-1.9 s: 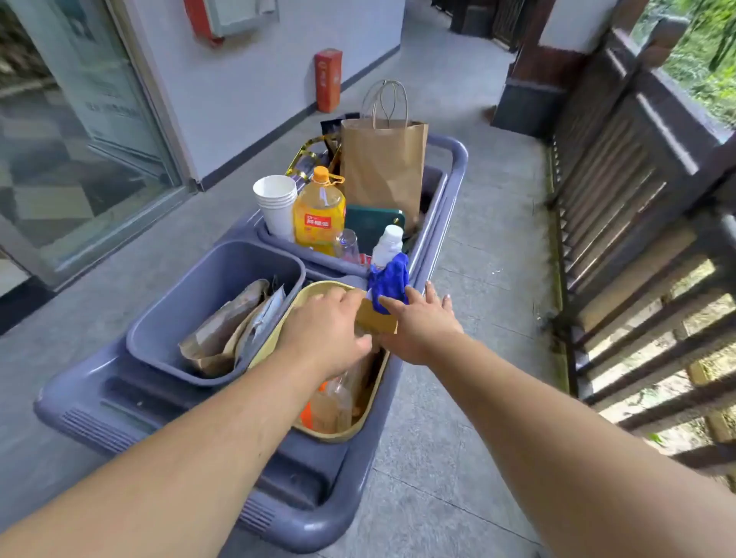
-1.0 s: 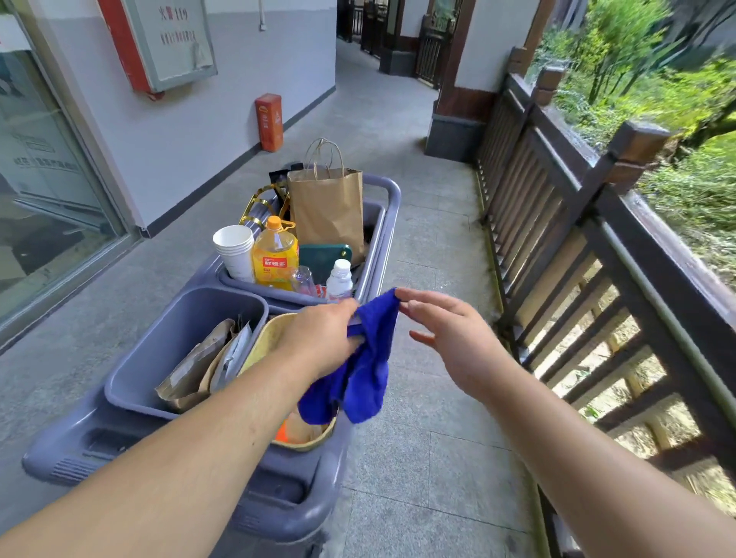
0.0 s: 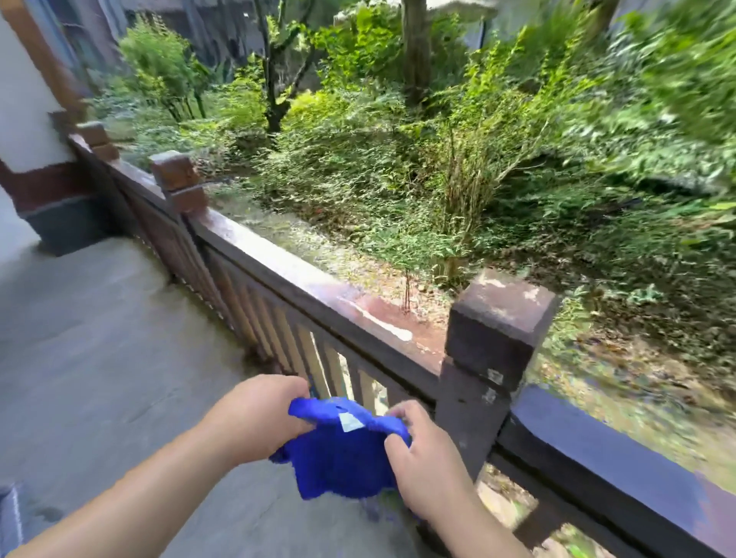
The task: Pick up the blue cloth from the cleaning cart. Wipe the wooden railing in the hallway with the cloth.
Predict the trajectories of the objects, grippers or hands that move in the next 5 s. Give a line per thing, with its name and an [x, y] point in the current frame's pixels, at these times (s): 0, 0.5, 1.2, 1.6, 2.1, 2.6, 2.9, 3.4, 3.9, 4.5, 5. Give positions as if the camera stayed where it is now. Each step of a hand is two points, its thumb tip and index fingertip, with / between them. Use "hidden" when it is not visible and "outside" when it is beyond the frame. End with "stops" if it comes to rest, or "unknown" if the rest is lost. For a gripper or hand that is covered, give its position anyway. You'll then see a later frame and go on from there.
blue cloth: [343, 450] [369, 345] [397, 327] [365, 320] [344, 302] [321, 286] [293, 264] [257, 245] [256, 245] [225, 225] [208, 214]
left hand: [308, 417]/[291, 412] [343, 304]/[350, 299] [387, 347]/[400, 314] [354, 322]/[363, 297] [366, 320]/[371, 303] [312, 301]/[329, 290] [272, 272]/[287, 259] [240, 250]/[250, 246] [239, 248]/[250, 248] [201, 228]/[214, 226] [183, 214]/[193, 216]
right hand: [397, 442]/[387, 423] [404, 349]/[397, 351] [385, 351]/[406, 323] [366, 337]/[408, 302] [365, 331]/[405, 316] [329, 320]/[364, 292] [281, 282]/[311, 257] [281, 280]/[315, 266] [240, 254]/[272, 243] [214, 238]/[242, 225] [214, 237]/[242, 227]

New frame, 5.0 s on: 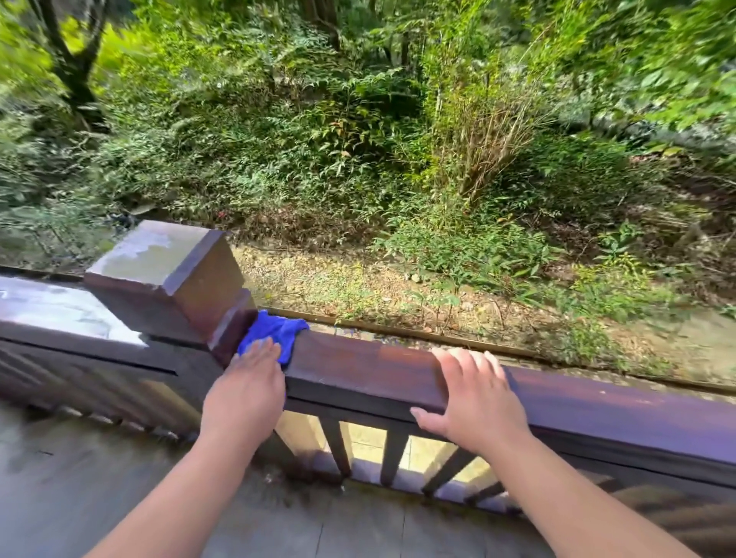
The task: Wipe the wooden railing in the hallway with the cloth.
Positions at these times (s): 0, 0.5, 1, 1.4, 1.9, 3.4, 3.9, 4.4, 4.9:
blue cloth: [271, 336] [333, 360] [273, 337] [260, 348] [38, 336] [40, 293] [55, 306] [37, 295] outside
left hand: [265, 378]/[267, 363] [399, 386]/[398, 361] [277, 374]/[282, 345] [245, 379]/[249, 372] [34, 308]/[34, 300] [38, 327]/[69, 317] [82, 335]/[102, 326] [14, 318]/[47, 302] outside
right hand: [413, 409]/[438, 353] [415, 410]/[439, 358] [417, 411]/[439, 357] [342, 428]/[362, 378] [100, 477]/[140, 426] [85, 337]/[156, 291] [123, 338]/[148, 289] [48, 337]/[116, 287] outside/[7, 268]

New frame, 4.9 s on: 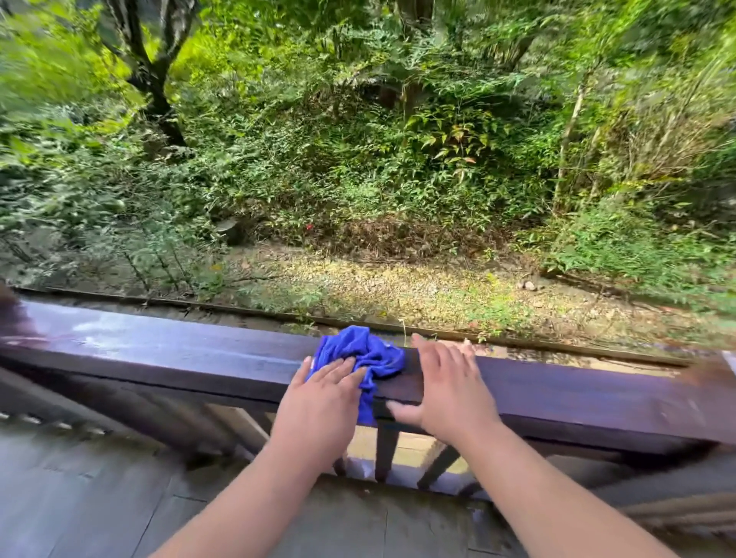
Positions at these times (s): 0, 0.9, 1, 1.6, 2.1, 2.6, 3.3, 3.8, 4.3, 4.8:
blue cloth: [358, 360] [300, 351] [300, 350] [264, 349] [86, 329] [88, 327] [34, 323] [9, 314] [45, 330] [0, 309]
left hand: [354, 393]/[360, 372] [296, 381]/[301, 364] [298, 379]/[303, 362] [245, 386]/[263, 359] [68, 363]/[89, 346] [73, 360]/[94, 347] [7, 363]/[28, 347] outside/[6, 342] [88, 352]/[111, 340] outside/[16, 328]
right hand: [390, 406]/[416, 339] [388, 403]/[417, 348] [388, 403]/[416, 348] [283, 402]/[318, 342] [145, 373]/[196, 320] [148, 373]/[201, 322] [149, 372]/[200, 319] [152, 374]/[205, 322] [157, 374]/[207, 325] [151, 372]/[203, 322]

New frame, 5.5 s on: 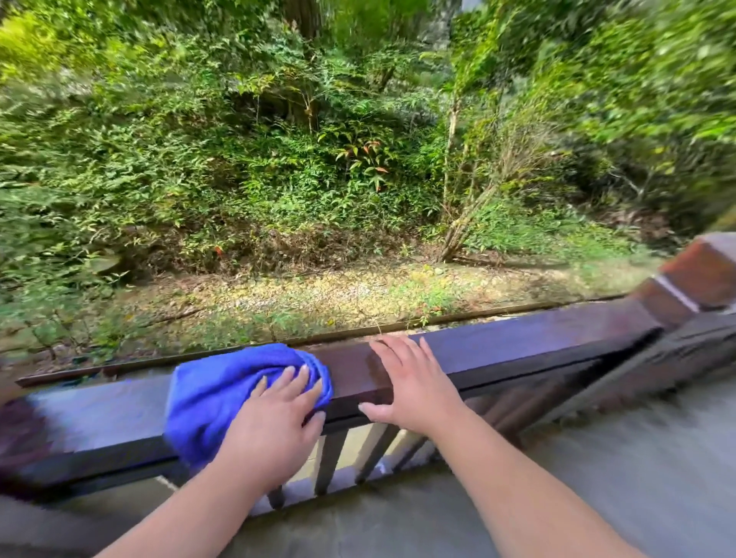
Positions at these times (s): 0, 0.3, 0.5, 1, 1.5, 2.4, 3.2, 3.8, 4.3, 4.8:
blue cloth: [236, 394] [339, 375] [385, 368] [447, 351] [492, 333] [607, 307] [597, 316] [653, 309] outside [718, 292]
left hand: [320, 413]/[321, 383] [419, 397]/[410, 361] [460, 391]/[445, 355] [516, 376]/[501, 342] [566, 368]/[553, 336] [673, 334]/[661, 319] [622, 351]/[612, 346] [681, 320]/[683, 324] outside outside/[729, 306]
right hand: [362, 405]/[375, 339] [436, 392]/[442, 330] [475, 379]/[478, 323] [507, 366]/[502, 313] [558, 354]/[547, 309] [641, 317]/[626, 283] [592, 349]/[579, 304] [734, 365]/[726, 352] outside outside/[731, 278]

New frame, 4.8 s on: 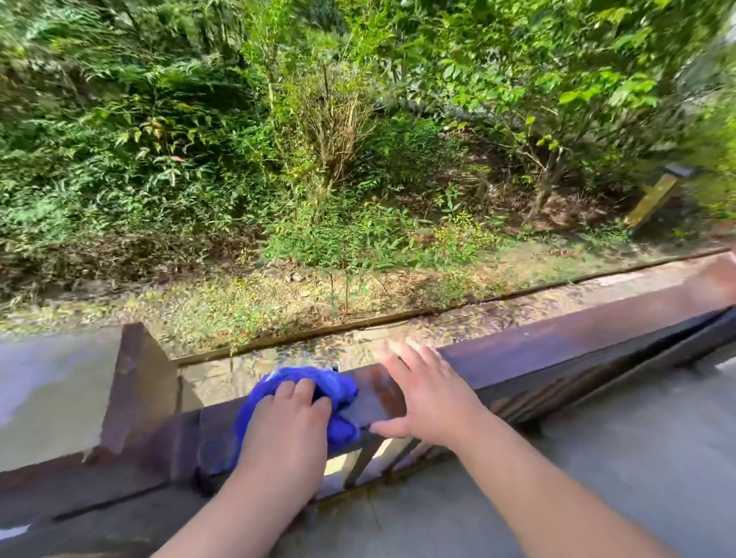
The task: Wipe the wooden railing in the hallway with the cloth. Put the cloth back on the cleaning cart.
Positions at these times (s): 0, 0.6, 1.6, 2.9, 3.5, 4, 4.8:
blue cloth: [297, 400] [414, 377] [519, 343] [676, 308] outside outside outside
left hand: [313, 432]/[317, 425] [464, 398]/[452, 412] [547, 367]/[533, 357] [685, 304]/[676, 303] outside/[726, 256] outside outside
right hand: [373, 428]/[384, 352] [471, 406]/[459, 338] [550, 386]/[536, 322] [687, 335]/[667, 285] outside outside outside

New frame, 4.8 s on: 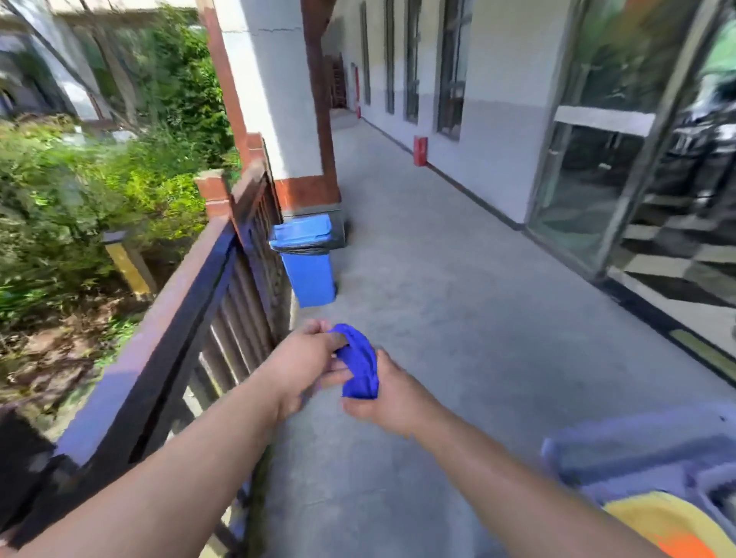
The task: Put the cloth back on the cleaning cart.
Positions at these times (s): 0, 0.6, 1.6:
blue cloth: [357, 361] [548, 424] outside
left hand: [344, 343]/[343, 334] [535, 423]/[539, 402] outside
right hand: [344, 401]/[343, 360] [554, 420]/[569, 405] outside

